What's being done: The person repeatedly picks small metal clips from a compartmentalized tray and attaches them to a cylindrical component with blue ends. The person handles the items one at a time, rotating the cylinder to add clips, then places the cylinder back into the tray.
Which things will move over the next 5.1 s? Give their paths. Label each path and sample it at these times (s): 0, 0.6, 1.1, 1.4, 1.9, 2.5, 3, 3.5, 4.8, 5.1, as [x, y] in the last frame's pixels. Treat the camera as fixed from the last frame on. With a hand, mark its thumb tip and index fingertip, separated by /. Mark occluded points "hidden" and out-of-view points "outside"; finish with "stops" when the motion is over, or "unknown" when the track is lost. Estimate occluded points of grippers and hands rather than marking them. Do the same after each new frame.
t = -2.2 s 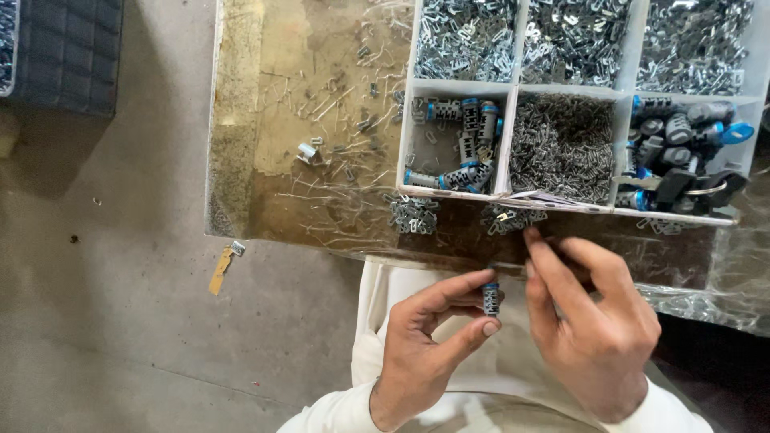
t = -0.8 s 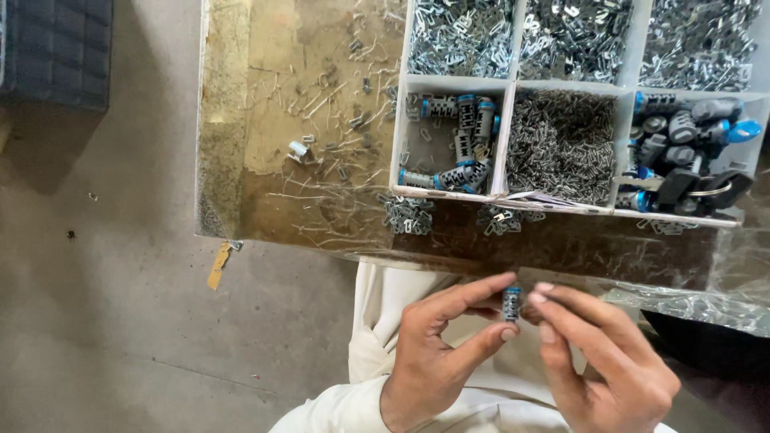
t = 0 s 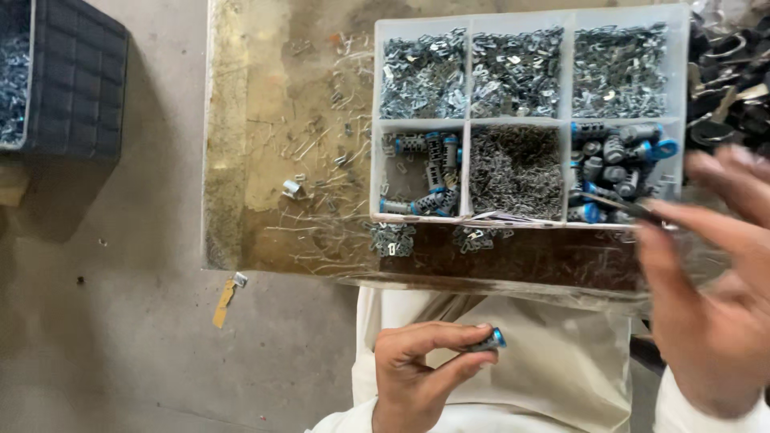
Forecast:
grey lock cylinder with blue end: [410, 142] [410, 142] [448, 192] [473, 224] [516, 281] [549, 145] [541, 156] [540, 163] [540, 149] [544, 150]
black-headed keys on a ring: [638, 212] [541, 339] hidden hidden hidden hidden hidden hidden hidden hidden
left hand: [487, 356]/[482, 328] [495, 356]/[495, 328] [411, 174]/[409, 155] [405, 165]/[412, 151] [524, 299]/[524, 242] [547, 182]/[566, 123] [533, 202]/[557, 137] [536, 216]/[555, 153] [547, 210]/[558, 143] [543, 211]/[558, 141]
right hand: [633, 255]/[653, 233] [539, 342]/[539, 319] [642, 274]/[642, 222] [549, 294]/[552, 254] [527, 296]/[536, 268] [560, 201]/[570, 168] [570, 199]/[578, 181] [565, 201]/[574, 180] [582, 199]/[593, 193] [572, 206]/[584, 199]

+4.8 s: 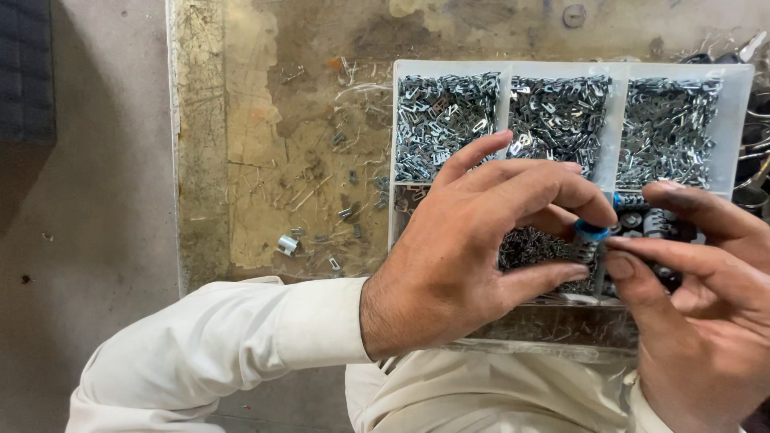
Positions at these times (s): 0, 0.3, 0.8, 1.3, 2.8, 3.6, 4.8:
grey lock cylinder with blue end: [586, 242] [591, 243] [596, 254] [597, 245] [601, 242] [593, 249] [595, 246]
left hand: [580, 290]/[603, 219] [574, 289]/[604, 217] [579, 301]/[613, 226] [583, 290]/[612, 219] [598, 289]/[603, 221] [581, 295]/[605, 222] [587, 287]/[617, 212]
right hand: [613, 253]/[626, 244] [602, 265]/[617, 257] [630, 253]/[632, 243] [631, 269]/[632, 267] [596, 257]/[619, 250] [624, 273]/[629, 268] [584, 269]/[604, 252]

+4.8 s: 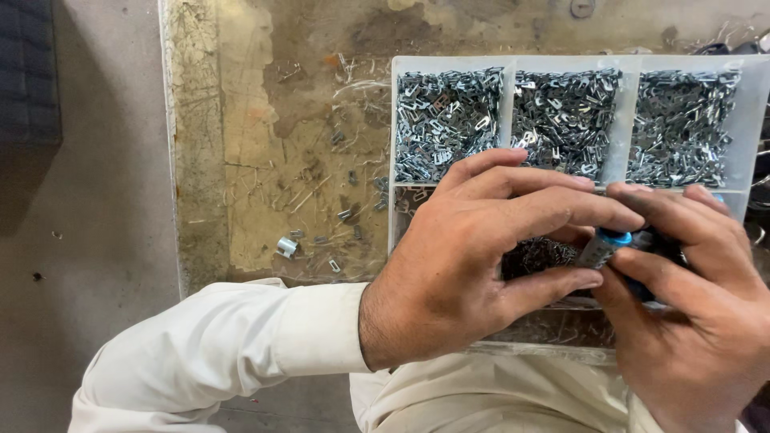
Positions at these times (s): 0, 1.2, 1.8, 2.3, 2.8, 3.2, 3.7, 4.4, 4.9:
grey lock cylinder with blue end: [604, 248] [598, 254] [595, 251] [599, 232] outside [538, 420] [546, 431] outside [546, 407]
black-headed keys on a ring: hidden hidden hidden hidden hidden outside outside [740, 298] [701, 302]
left hand: [596, 290]/[628, 213] [580, 292]/[621, 226] [573, 285]/[622, 231] [585, 269]/[625, 203] outside/[544, 412] outside/[538, 394] outside/[549, 405] outside/[550, 407] outside/[545, 380]
right hand: [592, 268]/[613, 250] [605, 280]/[622, 272] [598, 277]/[617, 271] [612, 250]/[618, 234] [732, 212]/outside outside outside [740, 317]/[767, 295] [769, 352]/outside

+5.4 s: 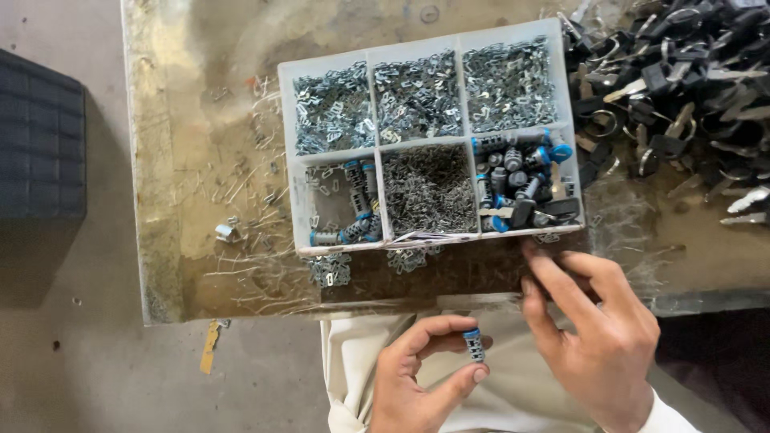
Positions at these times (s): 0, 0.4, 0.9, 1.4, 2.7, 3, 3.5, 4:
grey lock cylinder with blue end: [474, 345] [464, 333] [465, 339] [461, 339] [433, 329] [441, 327] [444, 335] [451, 336]
left hand: [484, 371]/[471, 320] [475, 362]/[459, 313] [472, 366]/[462, 315] [467, 366]/[460, 315] [439, 356]/[431, 307] [445, 355]/[440, 305] [450, 364]/[442, 311] [457, 366]/[448, 313]
right hand: [527, 284]/[530, 248] [502, 314]/[507, 300] [493, 341]/[498, 325] [481, 343]/[485, 327] [466, 303]/[467, 272] [475, 304]/[477, 294] [474, 334]/[483, 315] [470, 341]/[475, 324]

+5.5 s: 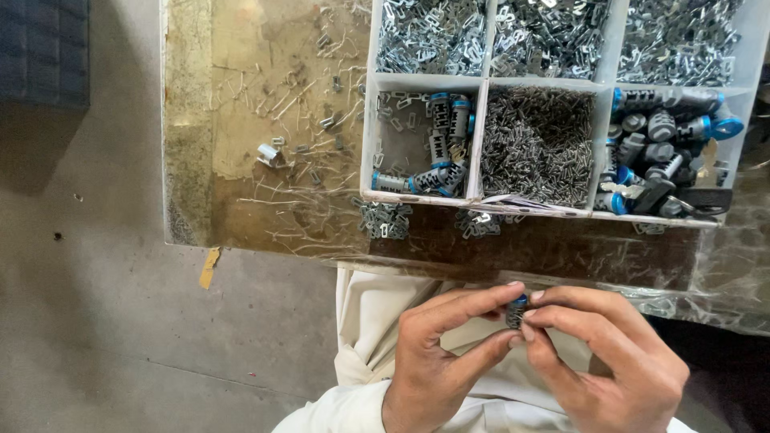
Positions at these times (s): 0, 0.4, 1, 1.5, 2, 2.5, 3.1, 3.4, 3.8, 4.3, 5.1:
grey lock cylinder with blue end: [516, 312] [522, 311] [520, 314] [527, 314] [521, 316] [519, 315] [495, 302] [495, 304] [495, 302] [513, 314] [512, 309]
left hand: [518, 342]/[515, 284] [521, 342]/[517, 286] [523, 345]/[515, 293] [532, 346]/[525, 289] [523, 344]/[518, 286] [520, 347]/[518, 288] [502, 333]/[492, 279] [501, 333]/[494, 279] [501, 332]/[493, 277] [517, 347]/[512, 287] [515, 340]/[510, 281]
right hand: [529, 324]/[542, 310] [570, 318]/[565, 297] [617, 279]/[636, 257] [544, 320]/[557, 294] [533, 324]/[544, 312] [530, 323]/[544, 310] [540, 259]/[538, 229] [530, 269]/[525, 240] [536, 280]/[548, 259] [534, 312]/[546, 293] [546, 317]/[539, 290]

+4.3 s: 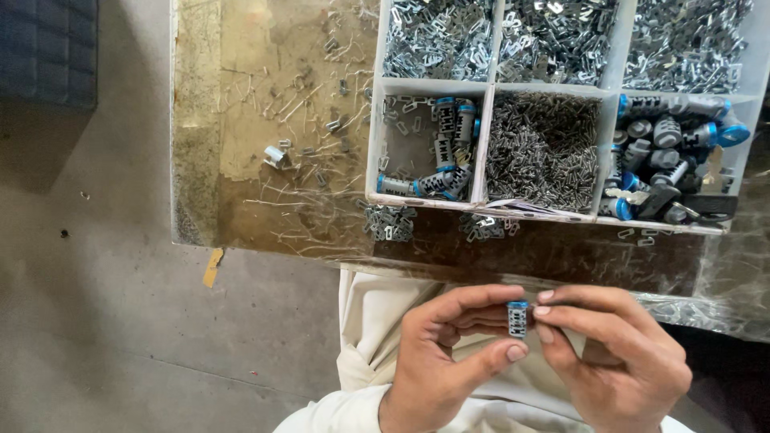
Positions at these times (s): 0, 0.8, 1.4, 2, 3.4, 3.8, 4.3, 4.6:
grey lock cylinder with blue end: [517, 319] [516, 314] [497, 303] [514, 316] [507, 345] [499, 333] [508, 340] [492, 417]
black-headed keys on a ring: [675, 204] [675, 204] [675, 204] [675, 204] [675, 204] [644, 367] [561, 333] [526, 400]
left hand: [520, 352]/[516, 292] [519, 345]/[514, 286] [501, 333]/[492, 279] [516, 346]/[509, 288] [508, 366]/[502, 330] [496, 355]/[493, 323] [511, 358]/[510, 325] [456, 239]/[448, 189]
right hand: [538, 317]/[551, 299] [550, 323]/[544, 295] [526, 279]/[533, 247] [532, 322]/[545, 301] [663, 238]/[705, 194] [690, 326]/[665, 313] [541, 337]/[533, 312] [511, 406]/[502, 392]

